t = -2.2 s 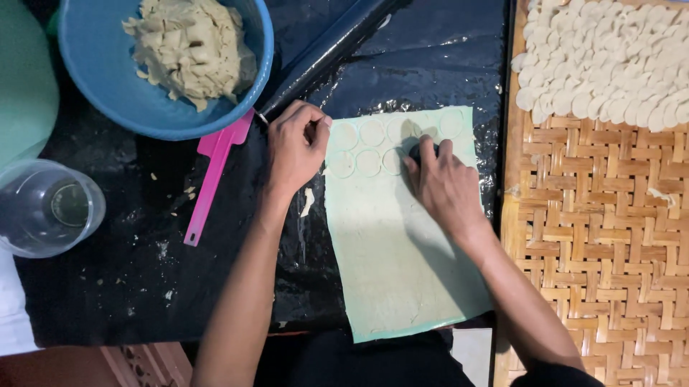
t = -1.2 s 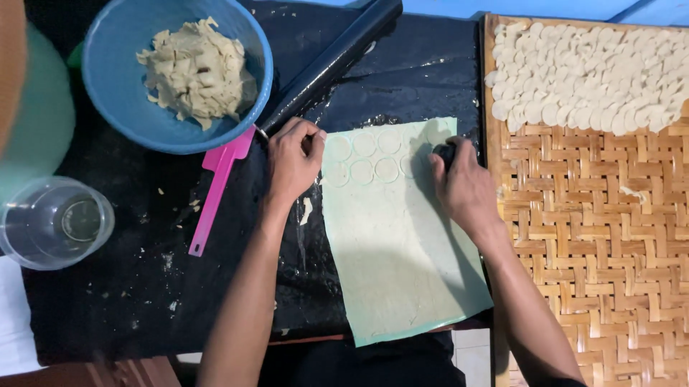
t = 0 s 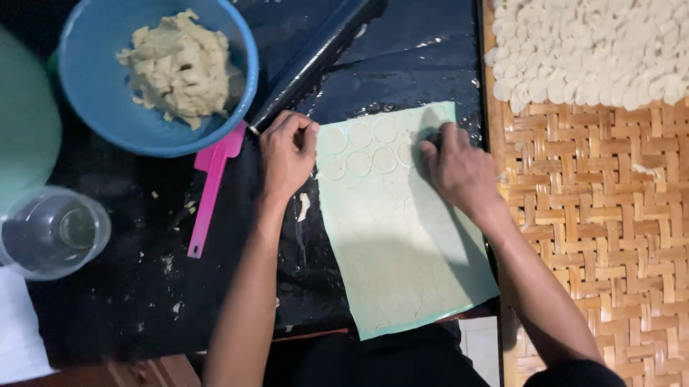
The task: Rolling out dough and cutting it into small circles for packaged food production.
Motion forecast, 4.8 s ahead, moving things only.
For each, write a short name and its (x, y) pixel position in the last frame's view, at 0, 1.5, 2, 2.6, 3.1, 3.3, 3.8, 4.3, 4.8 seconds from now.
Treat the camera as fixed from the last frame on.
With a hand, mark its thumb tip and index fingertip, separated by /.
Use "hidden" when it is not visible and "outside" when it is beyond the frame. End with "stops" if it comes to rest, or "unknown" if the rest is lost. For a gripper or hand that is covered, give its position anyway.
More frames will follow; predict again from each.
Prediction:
small dark round dough cutter: (436, 144) (357, 194) (354, 192) (373, 188) (379, 189) (379, 191) (380, 191) (408, 191) (406, 189)
right hand: (425, 144)/(446, 134) (344, 204)/(365, 179) (343, 201)/(363, 182) (361, 195)/(380, 175) (364, 198)/(386, 180) (369, 201)/(386, 181) (369, 201)/(387, 185) (397, 200)/(418, 177) (394, 197)/(414, 180)

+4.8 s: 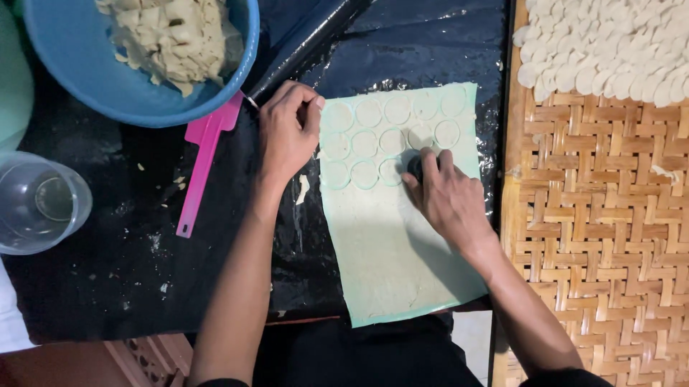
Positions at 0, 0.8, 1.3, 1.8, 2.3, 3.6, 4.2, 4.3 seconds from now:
small dark round dough cutter: (419, 167) (451, 168) (447, 163) (482, 164) (466, 152) (449, 271) (339, 169) (340, 166)
rolled dough on green plastic sheet: (403, 204) (403, 204) (403, 204) (403, 204) (403, 204) (405, 177) stops
left hand: (319, 98)/(312, 105) (320, 99)/(313, 106) (321, 98)/(313, 105) (320, 98)/(313, 103) (317, 96)/(312, 100) (331, 61)/(325, 66) stops
right hand: (405, 175)/(427, 157) (438, 174)/(465, 154) (431, 169)/(453, 155) (467, 169)/(495, 150) (450, 157)/(478, 155) (440, 270)/(452, 268) (324, 182)/(350, 156) (322, 177)/(352, 159)

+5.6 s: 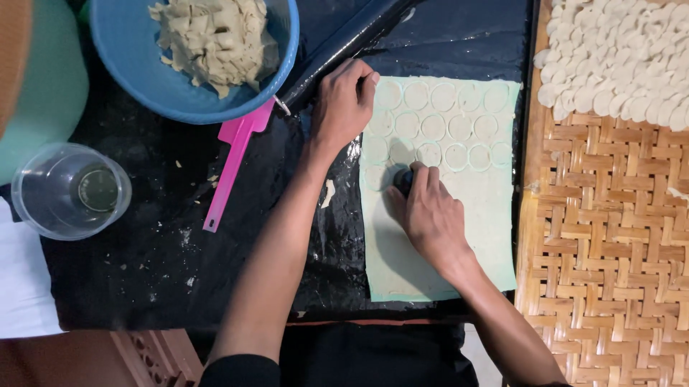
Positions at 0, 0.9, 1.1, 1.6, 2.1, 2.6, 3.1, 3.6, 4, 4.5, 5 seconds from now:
small dark round dough cutter: (404, 181) (441, 185) (440, 191) (431, 182) (430, 181) (464, 189) (462, 186) (463, 183) (484, 194) (481, 194) (466, 165)
rolled dough on green plastic sheet: (438, 189) (438, 189) (438, 189) (438, 189) (438, 189) (438, 189) (438, 189) (438, 189) (438, 189) (422, 174) (421, 172)
left hand: (376, 74)/(367, 79) (376, 73)/(368, 81) (378, 75)/(370, 82) (375, 76)/(370, 82) (375, 75)/(368, 83) (377, 77)/(369, 84) (377, 76)/(368, 84) (378, 76)/(371, 83) (376, 78)/(372, 81) (353, 59)/(354, 56) (353, 60)/(353, 60)
right hand: (389, 188)/(417, 168) (425, 191)/(453, 173) (424, 200)/(451, 181) (415, 188)/(444, 176) (412, 188)/(439, 176) (449, 196)/(479, 179) (446, 193)/(467, 179) (446, 187)/(473, 179) (475, 194)/(494, 187) (464, 199)/(491, 184) (449, 166)/(479, 165)

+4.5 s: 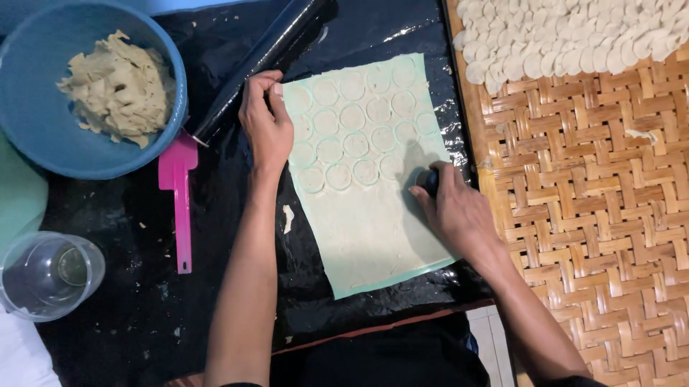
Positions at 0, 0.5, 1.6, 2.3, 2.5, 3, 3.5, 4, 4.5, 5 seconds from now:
small dark round dough cutter: (430, 181) (413, 157) (447, 156) (438, 147) (444, 143) (406, 280) (344, 206) (313, 180) (312, 182) (326, 207)
rolled dough on green plastic sheet: (369, 175) (368, 173) (368, 173) (368, 173) (368, 173) (369, 173) (359, 149) stops
left hand: (274, 86)/(275, 83) (275, 87)/(275, 87) (277, 85)/(277, 86) (277, 85)/(276, 88) (276, 84)/(275, 85) (273, 79)/(273, 86) (252, 77)/(261, 66) (263, 78)/(265, 70) stops
right hand: (413, 189)/(439, 169) (396, 161)/(425, 153) (433, 165)/(457, 141) (422, 152)/(450, 147) (430, 146)/(453, 142) (399, 291)/(411, 273) (331, 215)/(355, 189) (297, 189)/(323, 172) (296, 199)/(315, 171) (316, 218)/(335, 194)

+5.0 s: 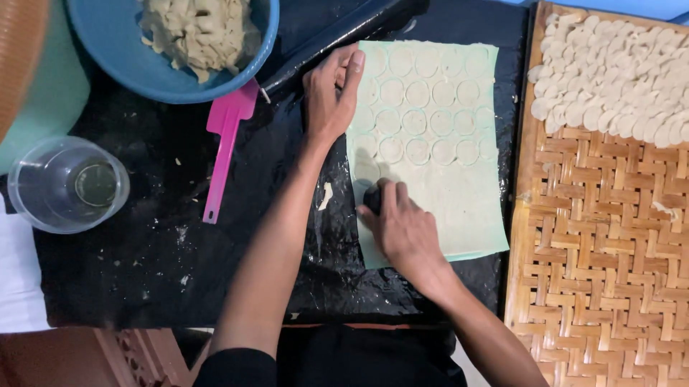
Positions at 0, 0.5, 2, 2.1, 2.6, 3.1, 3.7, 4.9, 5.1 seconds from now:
small dark round dough cutter: (375, 198) (368, 193) (393, 171) (392, 171) (395, 204) (391, 199) (414, 190) (418, 177) (435, 193)
right hand: (362, 206)/(385, 188) (351, 208)/(368, 183) (375, 175)/(397, 162) (370, 181)/(391, 169) (380, 210)/(404, 192) (374, 213)/(391, 194) (396, 196)/(417, 188) (402, 175)/(428, 172) (417, 193)/(443, 180)

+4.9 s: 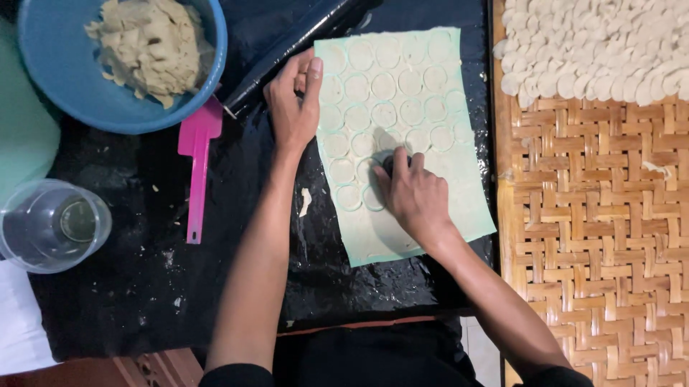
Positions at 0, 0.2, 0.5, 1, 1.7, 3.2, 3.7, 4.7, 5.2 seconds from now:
small dark round dough cutter: (395, 166) (414, 179) (397, 194) (399, 193) (418, 165) (424, 196) (427, 195) (444, 161) (451, 191)
right hand: (379, 166)/(405, 159) (395, 182)/(420, 165) (380, 202)/(404, 181) (384, 200)/(410, 188) (402, 168)/(432, 165) (412, 198)/(439, 187) (413, 204)/(435, 186) (430, 161)/(458, 148) (435, 195)/(459, 182)

